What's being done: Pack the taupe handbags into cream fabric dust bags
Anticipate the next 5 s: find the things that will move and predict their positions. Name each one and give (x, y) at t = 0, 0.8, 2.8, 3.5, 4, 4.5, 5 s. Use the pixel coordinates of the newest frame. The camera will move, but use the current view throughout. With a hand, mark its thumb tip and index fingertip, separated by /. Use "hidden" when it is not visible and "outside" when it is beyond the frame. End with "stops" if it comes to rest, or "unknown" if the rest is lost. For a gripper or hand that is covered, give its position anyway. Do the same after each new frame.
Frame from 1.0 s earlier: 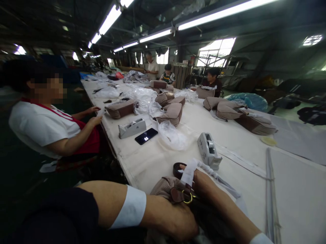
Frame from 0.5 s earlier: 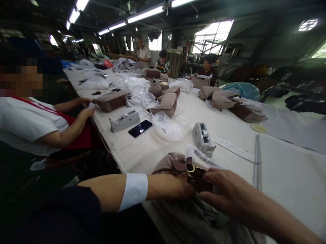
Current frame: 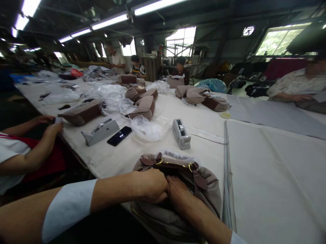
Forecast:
taupe handbag with gold rings: (176, 197) (170, 190) (160, 165) stops
cream packing sheet: (278, 180) (278, 180) outside outside outside (240, 188) (236, 184)
left hand: (164, 195)/(161, 194) (193, 212)/(199, 194) (223, 206)/(225, 212) (268, 236)/(255, 222) outside (231, 218)/(235, 221) (243, 214)/(238, 212)
right hand: (167, 189)/(164, 186) (251, 225)/(252, 221) outside outside unknown

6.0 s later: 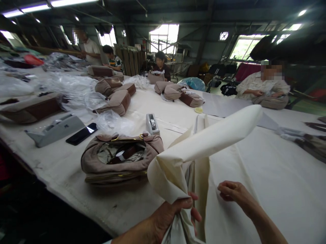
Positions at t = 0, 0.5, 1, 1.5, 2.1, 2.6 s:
cream packing sheet: (260, 183) (250, 183) (245, 175) (243, 177) (241, 177) (239, 179)
left hand: (191, 201)/(196, 199) (185, 201)/(192, 198) (180, 200)/(187, 198) (181, 199)/(187, 199) (182, 201)/(187, 201) (181, 202)/(186, 202)
right hand: (219, 186)/(222, 193) (212, 180)/(211, 171) (218, 180)/(201, 171) (223, 185)/(204, 181) (216, 186)/(204, 178) (218, 188)/(204, 176)

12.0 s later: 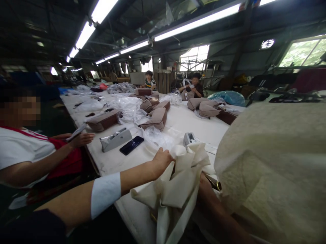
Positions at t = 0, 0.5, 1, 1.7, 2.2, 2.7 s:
taupe handbag with gold rings: (196, 203) (183, 211) (173, 218) (183, 210) (176, 217) (172, 216)
cream packing sheet: hidden hidden (177, 184) (191, 172) (187, 176) (183, 177)
cream packing sheet: hidden hidden (258, 166) (254, 191) (260, 182) (255, 178)
left hand: (173, 164)/(174, 162) (180, 169)/(179, 170) (180, 167)/(180, 168) (169, 190)/(168, 191) (175, 206)/(170, 200) (166, 176)/(166, 175)

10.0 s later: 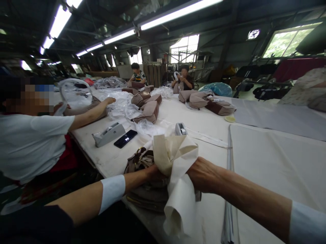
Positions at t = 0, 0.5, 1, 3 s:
taupe handbag with gold rings: hidden hidden (157, 187) (180, 188)
cream packing sheet: (177, 176) (180, 184) (182, 192) (179, 182)

